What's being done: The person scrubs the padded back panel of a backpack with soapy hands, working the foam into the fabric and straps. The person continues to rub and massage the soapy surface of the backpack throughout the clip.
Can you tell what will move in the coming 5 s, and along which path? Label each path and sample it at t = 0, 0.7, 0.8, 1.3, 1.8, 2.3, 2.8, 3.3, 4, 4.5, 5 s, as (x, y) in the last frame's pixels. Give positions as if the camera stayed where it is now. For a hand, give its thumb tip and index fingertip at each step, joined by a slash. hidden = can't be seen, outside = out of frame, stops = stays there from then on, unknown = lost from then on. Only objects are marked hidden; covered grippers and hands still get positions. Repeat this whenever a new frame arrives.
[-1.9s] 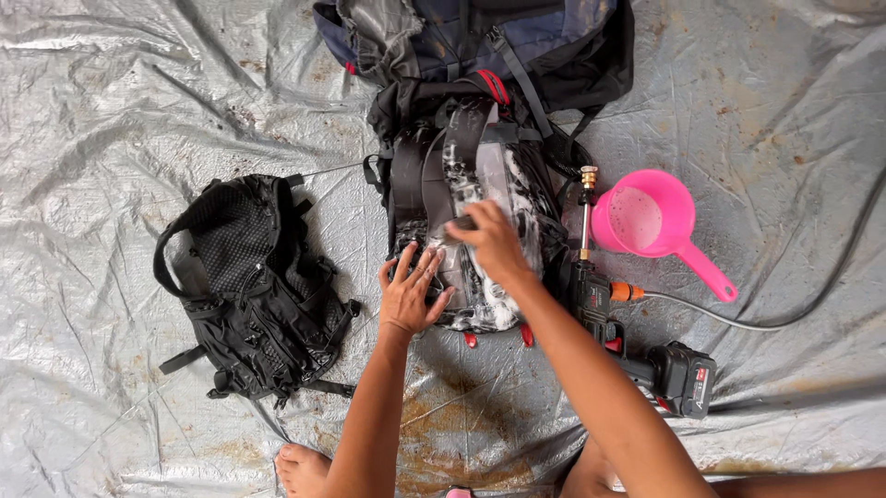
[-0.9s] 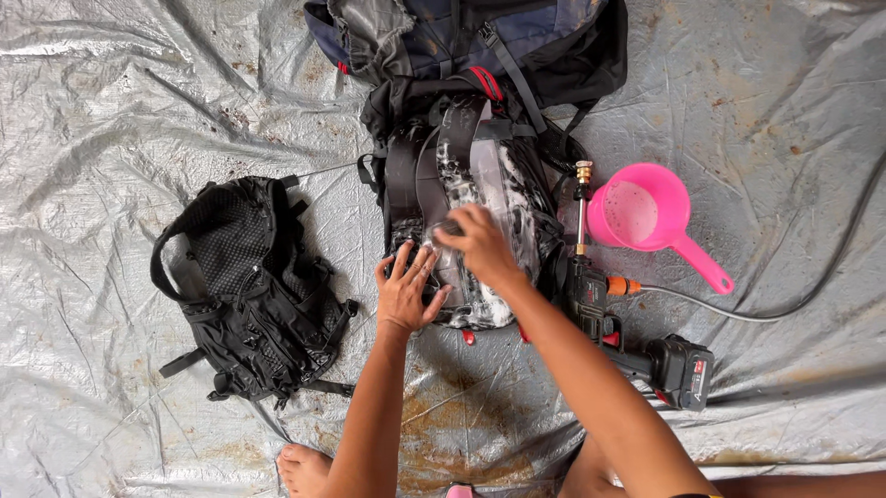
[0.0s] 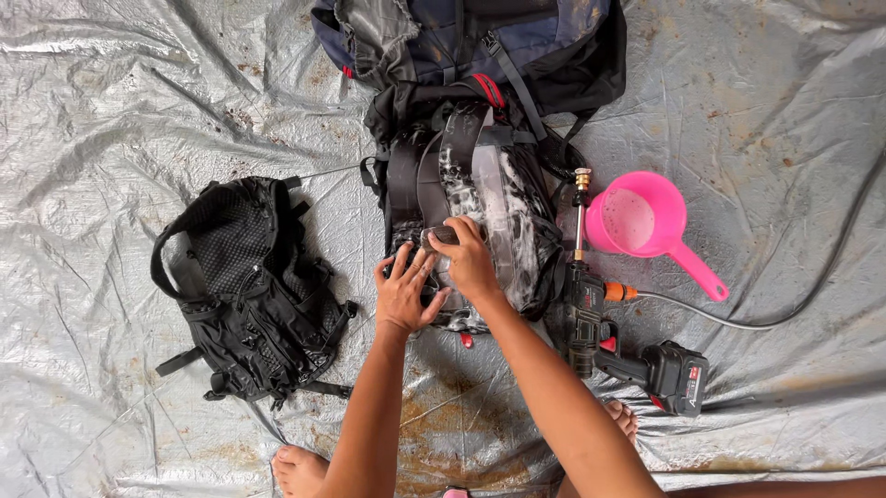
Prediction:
small dark scrub brush: (443, 235) (476, 225) (482, 225) (489, 220) (498, 222) (495, 237) (493, 265) (492, 272) (491, 273) (491, 267) (485, 237)
left hand: (448, 289)/(435, 255) (449, 290)/(438, 251) (448, 291)/(439, 251) (449, 290)/(438, 249) (449, 289)/(439, 249) (450, 286)/(430, 245) (478, 290)/(473, 243) (473, 287)/(471, 243) stops
right hand: (446, 244)/(427, 238) (478, 235)/(464, 222) (486, 236)/(470, 223) (489, 230)/(476, 218) (495, 235)/(489, 219) (483, 246)/(492, 219) (482, 268)/(490, 245) (479, 279)/(488, 256) (477, 276)/(488, 257) (477, 271)/(485, 252) (472, 241)/(480, 221)

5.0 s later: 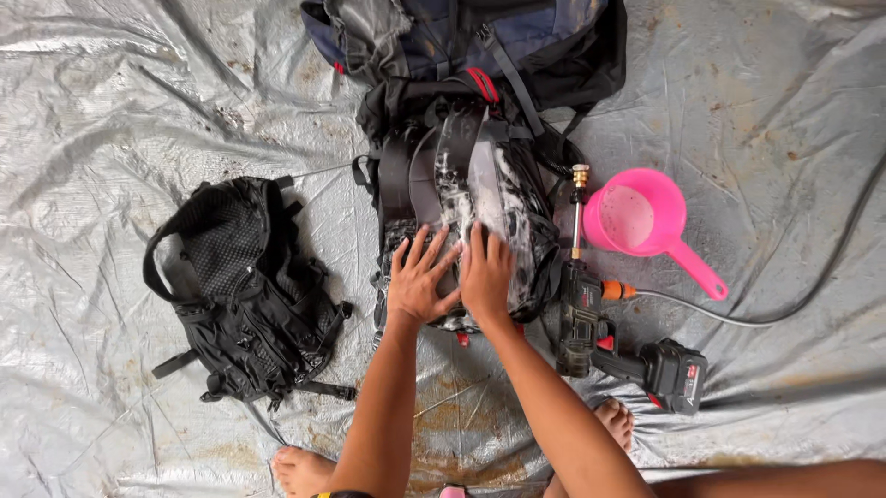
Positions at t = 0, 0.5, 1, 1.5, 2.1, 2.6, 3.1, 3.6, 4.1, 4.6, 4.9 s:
small dark scrub brush: (480, 239) (471, 214) (477, 270) (500, 217) (472, 275) (467, 232) (531, 244) (512, 256) (546, 248) (514, 266) (519, 253)
left hand: (467, 287)/(463, 243) (464, 286)/(458, 241) (460, 281)/(465, 245) (461, 280)/(455, 235) (457, 277)/(464, 241) (462, 285)/(453, 239) (455, 236)/(447, 212) (466, 242)/(464, 217) (471, 234)/(450, 206) (452, 224)/(441, 195) (465, 229)/(449, 196)
right hand: (467, 243)/(475, 223) (456, 219)/(466, 199) (461, 275)/(467, 257) (497, 220)/(506, 196) (460, 280)/(463, 254) (454, 240)/(463, 208) (527, 260)/(525, 220) (516, 272)/(505, 234) (524, 251)/(543, 246) (497, 292)/(501, 257) (503, 276)/(507, 252)

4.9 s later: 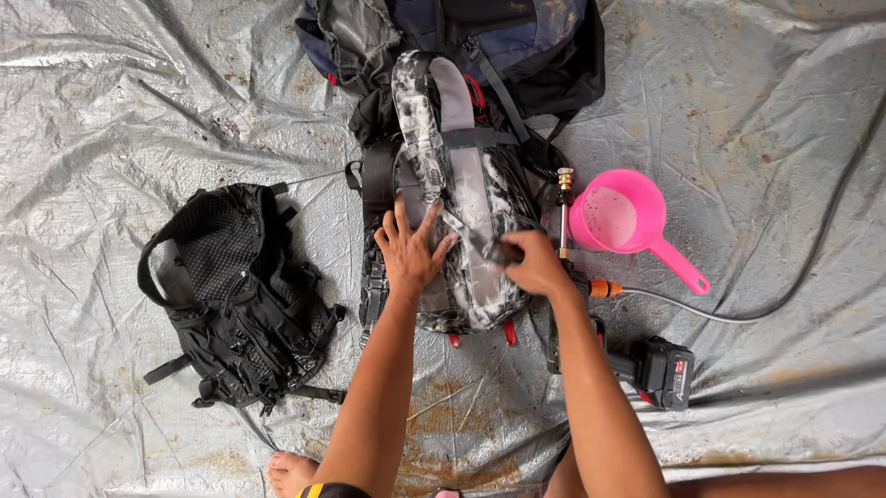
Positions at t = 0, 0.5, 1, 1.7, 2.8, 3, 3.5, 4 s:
small dark scrub brush: (505, 253) (498, 266) (497, 266) (502, 257) (500, 260) (510, 247) (476, 254) hidden
left hand: (453, 231)/(437, 199) (458, 227)/(435, 203) (461, 229)/(439, 201) (468, 252)/(456, 224) (465, 266)/(466, 273) (486, 288)/(471, 276) (470, 282)/(453, 236) (480, 290)/(445, 222)
right hand: (490, 275)/(494, 252) (511, 277)/(500, 256) (510, 276)/(495, 250) (493, 265)/(505, 247) (486, 254)/(482, 255) (498, 236)/(509, 227) (468, 266)/(462, 234) (449, 240)/(457, 205)

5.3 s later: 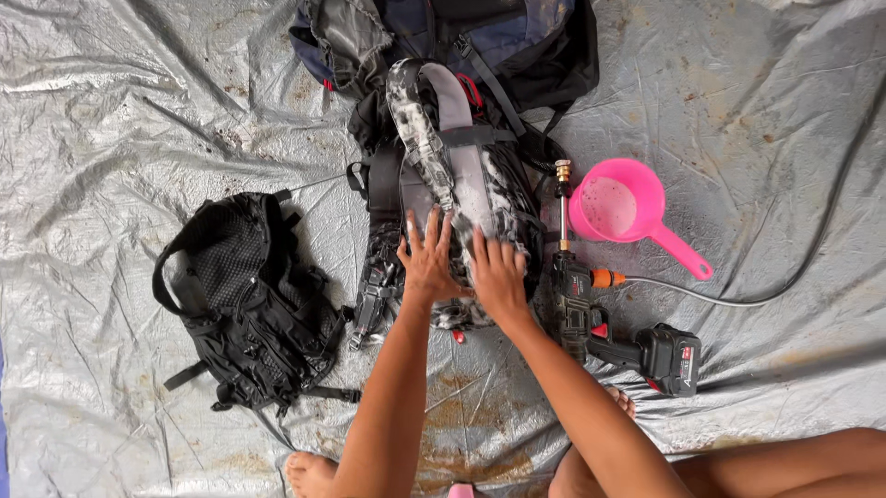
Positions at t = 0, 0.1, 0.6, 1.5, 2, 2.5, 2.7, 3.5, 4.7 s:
right hand: (472, 262)/(478, 235) (495, 305)/(500, 275) (458, 246)/(466, 219) (495, 296)/(500, 268) (486, 277)/(489, 250) (454, 226)/(459, 199) (473, 262)/(475, 237) (494, 294)/(498, 267) (492, 295)/(492, 274)

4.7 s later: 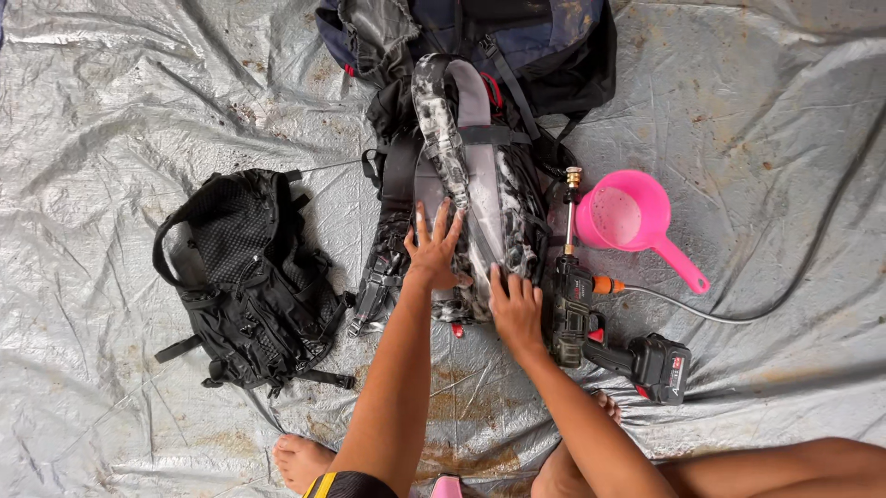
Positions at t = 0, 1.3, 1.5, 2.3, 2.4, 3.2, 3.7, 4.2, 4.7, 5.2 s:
small dark scrub brush: (500, 281) (490, 242) (489, 236) (518, 247) (493, 237) (499, 235) (523, 206) (528, 224) (524, 283) (516, 264)
left hand: (470, 284)/(462, 210) (474, 220)/(462, 222) (427, 218)/(418, 219) (440, 219)/(436, 226) (448, 241)/(438, 224) (475, 269)/(455, 227) (487, 280)/(455, 226) (462, 304)/(453, 225) stops
right hand: (492, 288)/(495, 268) (479, 261)/(475, 236) (487, 247)/(487, 224) (517, 262)/(512, 233) (498, 247)/(482, 224) (485, 244)/(490, 225) (512, 212)/(519, 187) (518, 237)/(525, 205) (510, 290)/(522, 262) (502, 273)/(511, 244)

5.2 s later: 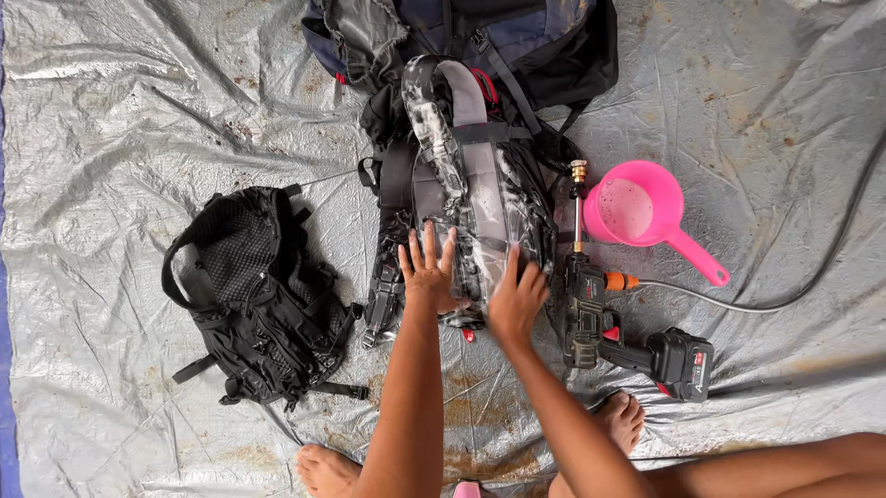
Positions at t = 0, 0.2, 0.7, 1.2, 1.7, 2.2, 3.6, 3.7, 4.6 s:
small dark scrub brush: (521, 266) (499, 305) (488, 277) (465, 240) (477, 229) (484, 291) (442, 305) (424, 311) (452, 314)
left hand: (467, 304)/(452, 230) (466, 306)/(452, 230) (465, 306)/(452, 230) (462, 307)/(450, 233) (466, 305)/(453, 229) (462, 304)/(449, 230) (425, 291)/(457, 240) (420, 276)/(455, 239) (453, 290)/(459, 236)
right hand: (507, 276)/(514, 246) (489, 315)/(491, 286) (481, 289)/(477, 260) (458, 246)/(458, 226) (470, 239)/(467, 215) (477, 301)/(475, 278) (437, 323)/(425, 303) (412, 322)/(406, 308) (445, 327)/(439, 322)

